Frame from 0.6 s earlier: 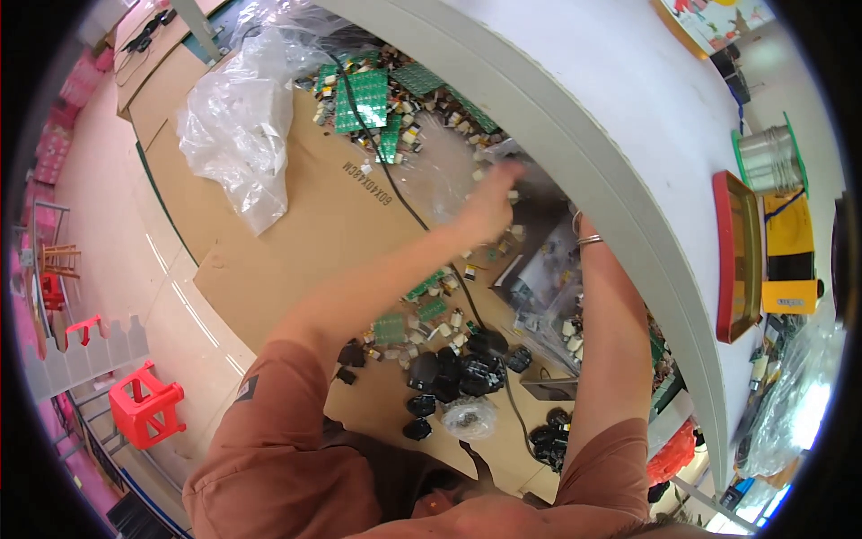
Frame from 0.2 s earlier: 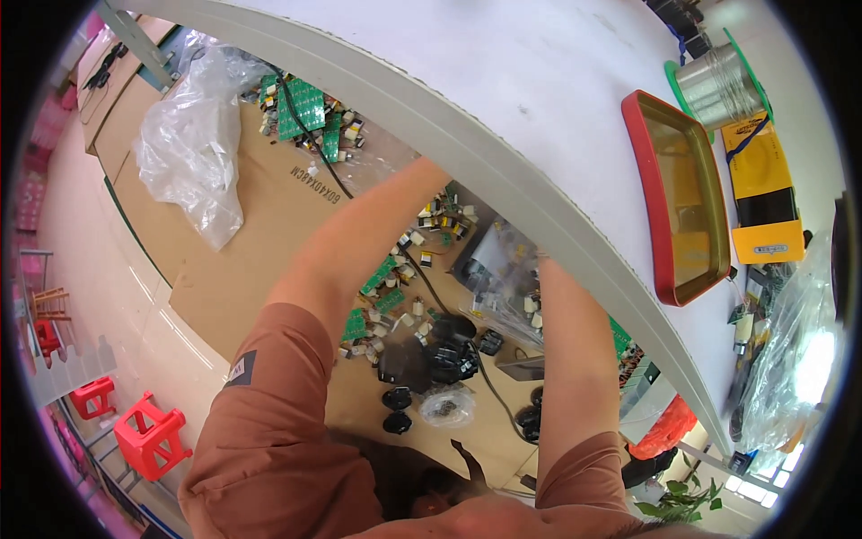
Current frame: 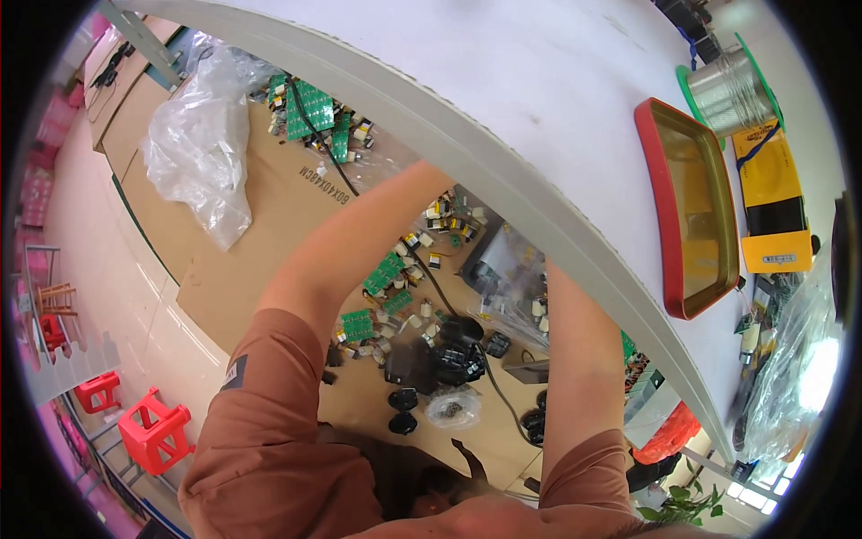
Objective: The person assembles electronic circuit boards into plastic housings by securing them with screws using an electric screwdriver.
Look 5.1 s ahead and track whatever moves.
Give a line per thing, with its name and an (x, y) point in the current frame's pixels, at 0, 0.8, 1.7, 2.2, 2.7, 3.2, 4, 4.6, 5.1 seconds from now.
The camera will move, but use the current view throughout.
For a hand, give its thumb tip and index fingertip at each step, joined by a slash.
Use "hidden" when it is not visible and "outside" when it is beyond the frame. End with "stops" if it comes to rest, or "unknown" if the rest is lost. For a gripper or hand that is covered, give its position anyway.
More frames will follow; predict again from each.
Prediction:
handful of black plastic housings: hidden hidden (474, 207) (434, 244) hidden hidden hidden hidden hidden
left hand: (488, 149)/(495, 125) (444, 332)/(451, 321) (475, 217)/(474, 200) (445, 244)/(442, 230) (481, 201)/(489, 188) (450, 364)/(461, 339) (545, 156)/(546, 147) (482, 157)/(480, 146) (461, 366)/(466, 343)
right hand: (506, 214)/(522, 184) (445, 352)/(453, 318) (447, 378)/(446, 366) (454, 389)/(452, 381) (426, 402)/(424, 394) (478, 373)/(493, 353) (467, 416)/(476, 400) (464, 398)/(462, 391) (496, 362)/(492, 342)

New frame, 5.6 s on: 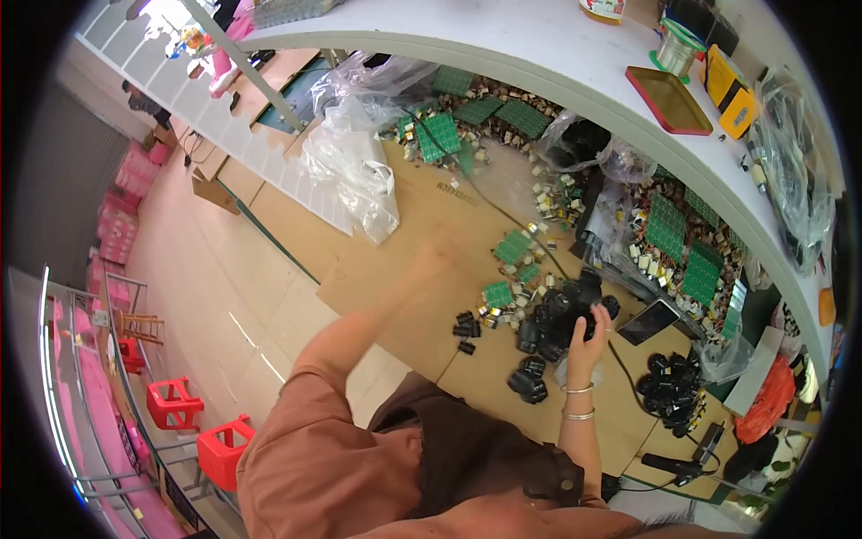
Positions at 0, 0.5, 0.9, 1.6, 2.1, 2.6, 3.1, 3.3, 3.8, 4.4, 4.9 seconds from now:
handful of small black plastic covers: hidden hidden hidden hidden hidden hidden hidden hidden (413, 171) (477, 327) (471, 319)
left hand: (457, 246)/(460, 232) (386, 103)/(373, 80) (407, 73)/(404, 60) (365, 96)/(361, 86) (376, 82)/(373, 73) (488, 27)/(486, 18) (419, 29)/(417, 22) (392, 39)/(389, 33) (424, 175)/(421, 164) (481, 354)/(489, 326) (463, 400)/(467, 371)
right hand: (582, 320)/(592, 309) (502, 340)/(499, 333) (507, 354)/(504, 349) (498, 343)/(497, 339) (495, 341)/(493, 337) (495, 362)/(498, 357) (499, 352)/(498, 348) (497, 350)/(496, 347) (509, 332)/(506, 328) (504, 355)/(506, 347) (577, 418)/(584, 414)

